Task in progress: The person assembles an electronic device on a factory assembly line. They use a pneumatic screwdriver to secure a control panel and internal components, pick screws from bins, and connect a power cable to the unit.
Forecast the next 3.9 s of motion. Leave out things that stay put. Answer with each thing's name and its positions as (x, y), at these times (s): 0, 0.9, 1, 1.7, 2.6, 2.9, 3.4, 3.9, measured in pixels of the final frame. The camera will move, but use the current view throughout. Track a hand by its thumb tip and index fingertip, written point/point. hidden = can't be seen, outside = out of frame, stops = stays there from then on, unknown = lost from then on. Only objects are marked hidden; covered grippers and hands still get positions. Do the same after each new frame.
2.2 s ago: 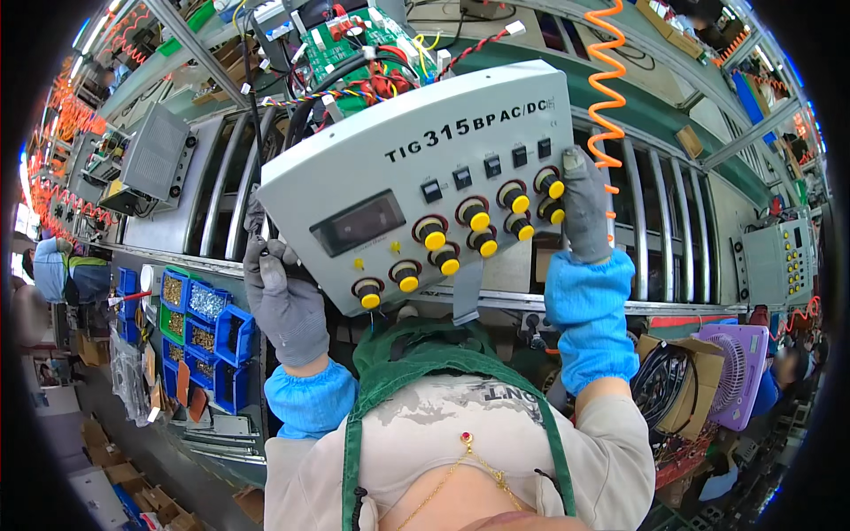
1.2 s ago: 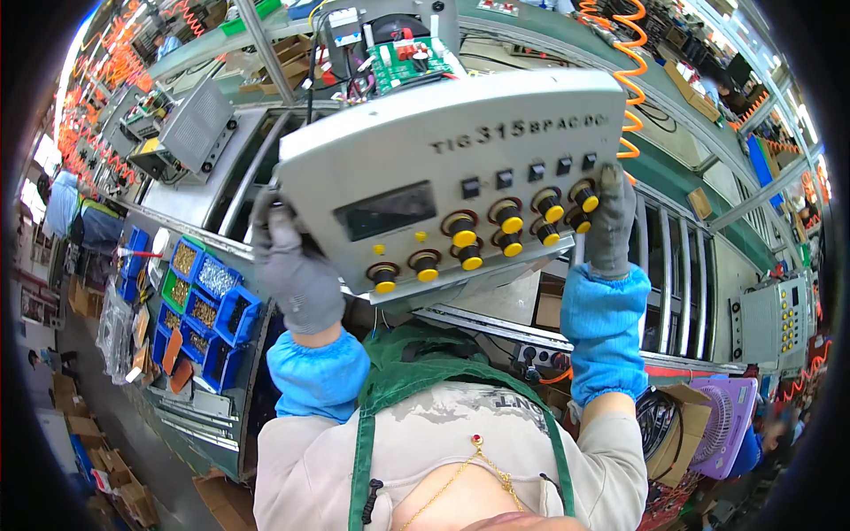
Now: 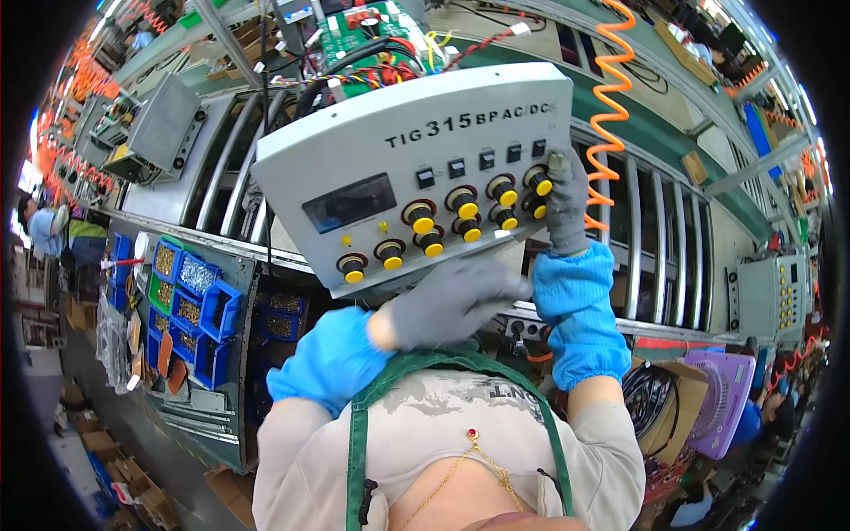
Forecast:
grey control panel with yellow knobs: (428, 179) (425, 171) (424, 169) (425, 165) (423, 160) (427, 160) (423, 160) (417, 164)
pneumatic screwdriver: hidden (517, 366) (516, 371) (559, 368) (558, 374) (557, 363) (568, 325) (570, 328)
left hand: (503, 301)/(516, 292) (523, 273)/(534, 271) (523, 271)/(534, 270) (527, 251)/(532, 259) (527, 262)/(527, 272) (523, 252)/(532, 242) (509, 243)/(517, 228) (511, 248)/(523, 225)
right hand: (553, 147)/(537, 150) (525, 388)/(530, 383) (530, 399)/(534, 394) (557, 415)/(563, 353) (549, 420)/(568, 353) (557, 405)/(561, 339) (564, 367)/(572, 302) (565, 364)/(575, 301)

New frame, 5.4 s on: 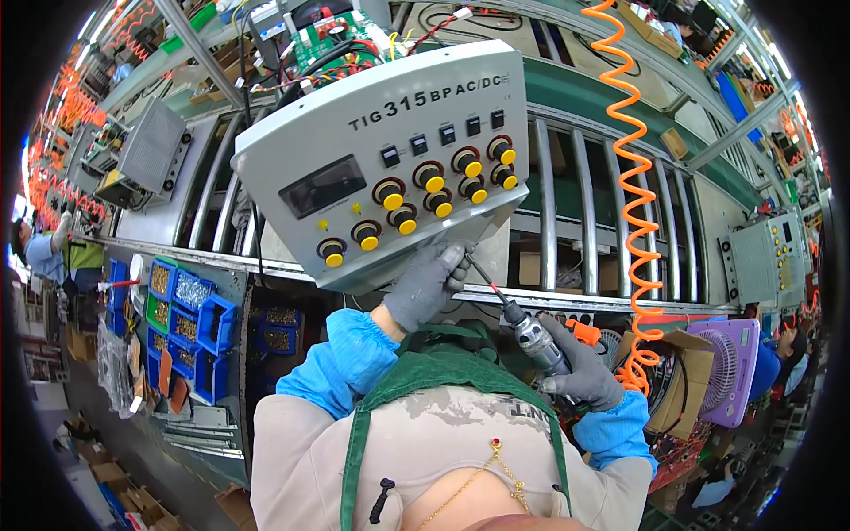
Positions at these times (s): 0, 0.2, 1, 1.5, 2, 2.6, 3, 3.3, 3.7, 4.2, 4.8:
grey control panel with yellow knobs: (396, 162) (397, 161) (399, 161) (414, 168) (422, 174) (426, 175) (427, 176) (428, 175) (430, 177) (419, 176) (399, 175)
open welder chassis with circuit boards: (332, 46) (332, 46) (332, 46) (345, 63) (346, 96) (348, 96) (345, 97) (344, 94) (346, 96) (342, 86) (333, 62)
pneumatic screwdriver: (537, 341) (532, 342) (528, 339) (481, 350) (408, 395) (414, 395) (403, 399) (397, 397) (404, 397) (467, 395) (526, 332)
left hand: (459, 248)/(470, 251) (452, 248)/(463, 255) (427, 264)/(440, 257) (329, 280)/(338, 250) (332, 287)/(353, 268) (331, 289)/(349, 280) (334, 287)/(353, 276) (332, 289)/(354, 278) (333, 289)/(353, 278) (334, 298)/(351, 274) (335, 289)/(328, 258)
right hand: (541, 390)/(542, 318) (539, 391)/(536, 318) (550, 384)/(520, 316) (500, 402)/(481, 333) (390, 440)/(423, 375) (389, 435)/(427, 379) (378, 441)/(417, 382) (372, 438)/(411, 377) (378, 434)/(416, 376) (470, 422)/(482, 388) (532, 338)/(541, 341)

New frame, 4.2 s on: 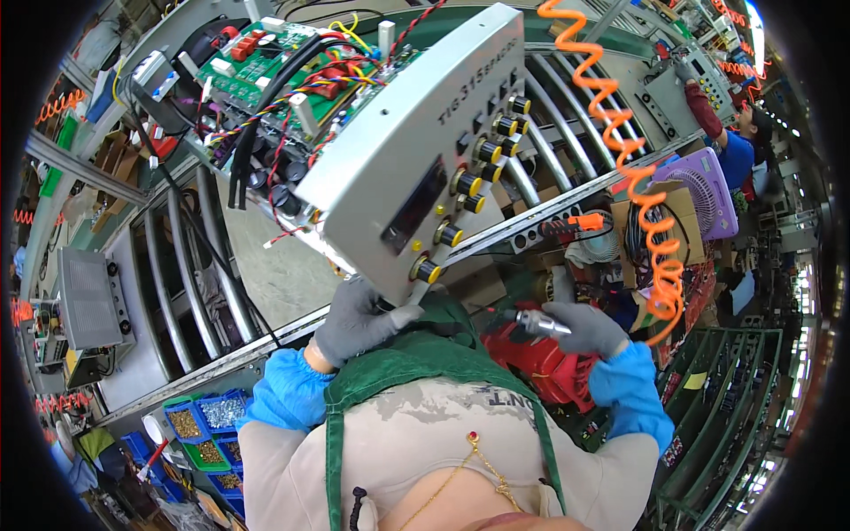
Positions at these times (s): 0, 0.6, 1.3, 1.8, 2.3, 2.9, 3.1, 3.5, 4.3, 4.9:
grey control panel with yellow knobs: (428, 157) (403, 156) (442, 133) (490, 87) (492, 75) (516, 45) (514, 33) (500, 7) (498, 17) (492, 12)
open welder chassis with circuit boards: (279, 106) (260, 82) (284, 84) (313, 96) (321, 95) (318, 108) (313, 129) (311, 135) stops
pneumatic screwdriver: (542, 324) (528, 250) hidden hidden hidden hidden hidden hidden hidden hidden
left hand: (416, 316)/(409, 285) (401, 308)/(369, 286) (438, 304)/(404, 249) (399, 221)/(385, 189) (187, 142)/(180, 144) (188, 199)/(170, 189) (203, 252)/(185, 245) (228, 291)/(209, 291) (289, 281)/(278, 275) (298, 314)/(290, 307)
right hand: (560, 342)/(548, 311) (537, 252)/(543, 250) (511, 123)/(506, 111) (534, 96)/(540, 82) (462, 215)/(525, 151) (506, 190)/(548, 145) (520, 161)/(545, 119) (513, 126)/(520, 98) (515, 117)/(526, 95) (539, 244)/(544, 232)

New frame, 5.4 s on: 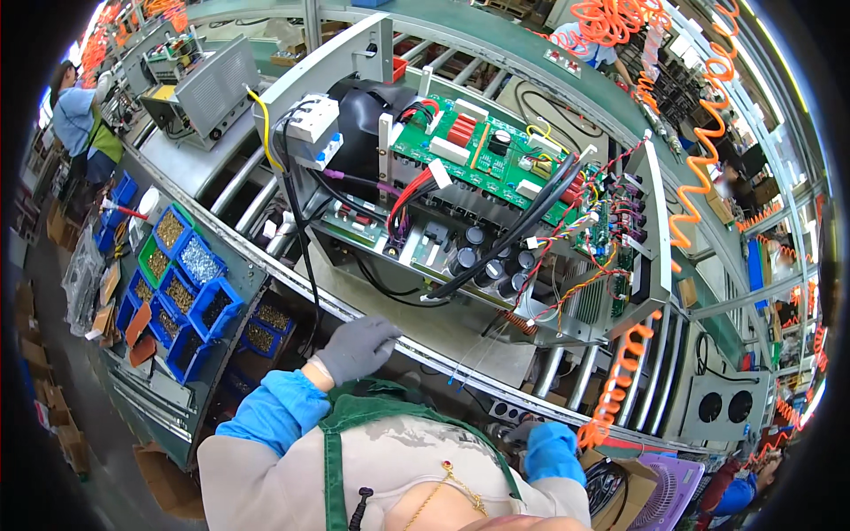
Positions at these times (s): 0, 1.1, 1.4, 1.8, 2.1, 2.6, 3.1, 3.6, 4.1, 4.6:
pneumatic screwdriver: (511, 433) (396, 356) (361, 339) (350, 331) (343, 323) (317, 307) (321, 304) hidden hidden hidden
long grey metal rail: hidden hidden hidden hidden hidden hidden hidden (145, 394) (156, 398) (155, 354)
left hand: (391, 344)/(396, 335) (234, 309)/(228, 302) (196, 302)/(195, 293) (194, 292)/(194, 290) (187, 277)/(181, 276) (248, 252)/(254, 247) (250, 244)/(260, 234) (176, 400)/(177, 403) (195, 416)/(195, 418) (195, 344)/(194, 341)
right hand: (508, 437)/(516, 427) (397, 378)/(398, 341) (355, 358)/(372, 325) (345, 345)/(367, 310) (338, 344)/(358, 304) (316, 339)/(321, 281) (315, 328)/(328, 278) unknown

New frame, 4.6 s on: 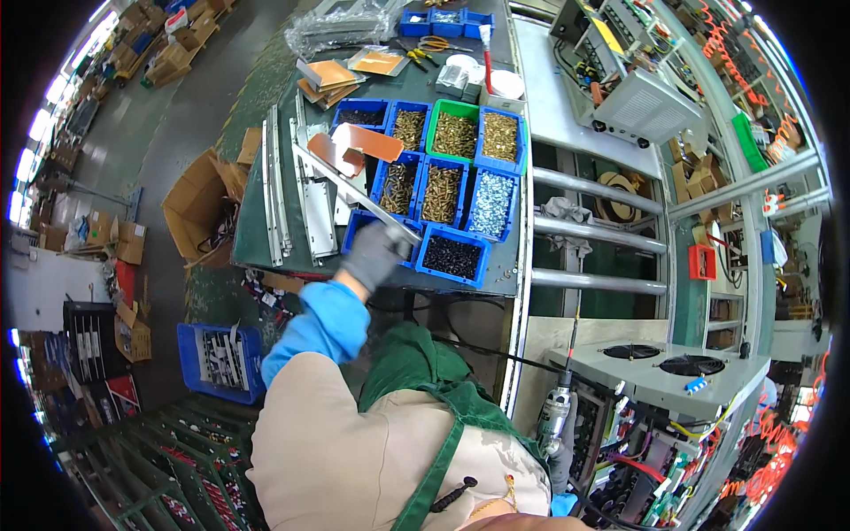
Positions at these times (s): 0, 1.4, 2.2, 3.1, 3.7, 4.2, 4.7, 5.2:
pneumatic screwdriver: hidden (559, 510) outside outside outside outside outside outside
long grey metal rail: (356, 194) (362, 93) (654, 513) (669, 497) (659, 494) (663, 483) (664, 470) (663, 464)
brass screw: hidden (629, 387) hidden hidden outside outside outside outside
left hand: (400, 243)/(403, 239) (357, 56)/(347, 45) outside outside outside outside outside outside/(640, 530)

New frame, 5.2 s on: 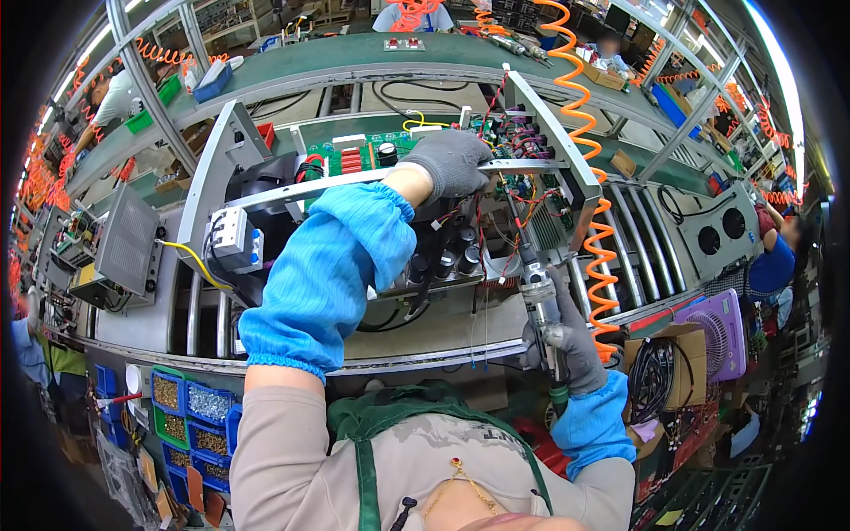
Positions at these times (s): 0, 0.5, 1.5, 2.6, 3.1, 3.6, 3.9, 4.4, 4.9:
long grey metal rail: (392, 174) (396, 173) (411, 165) (413, 177) stops
left hand: (481, 182)/(481, 167) (466, 210)/(471, 175) (284, 194)/(285, 186) (221, 409)/(221, 408) (202, 409)/(203, 411) (351, 141)/(361, 110) (499, 155)/(519, 135) (495, 166)/(513, 149) (490, 161)/(512, 148)
right hand: (551, 331)/(549, 270) (588, 302)/(541, 284) (574, 310)/(544, 279) (562, 317)/(535, 290) (560, 321)/(522, 312) (553, 319)/(532, 277) stops

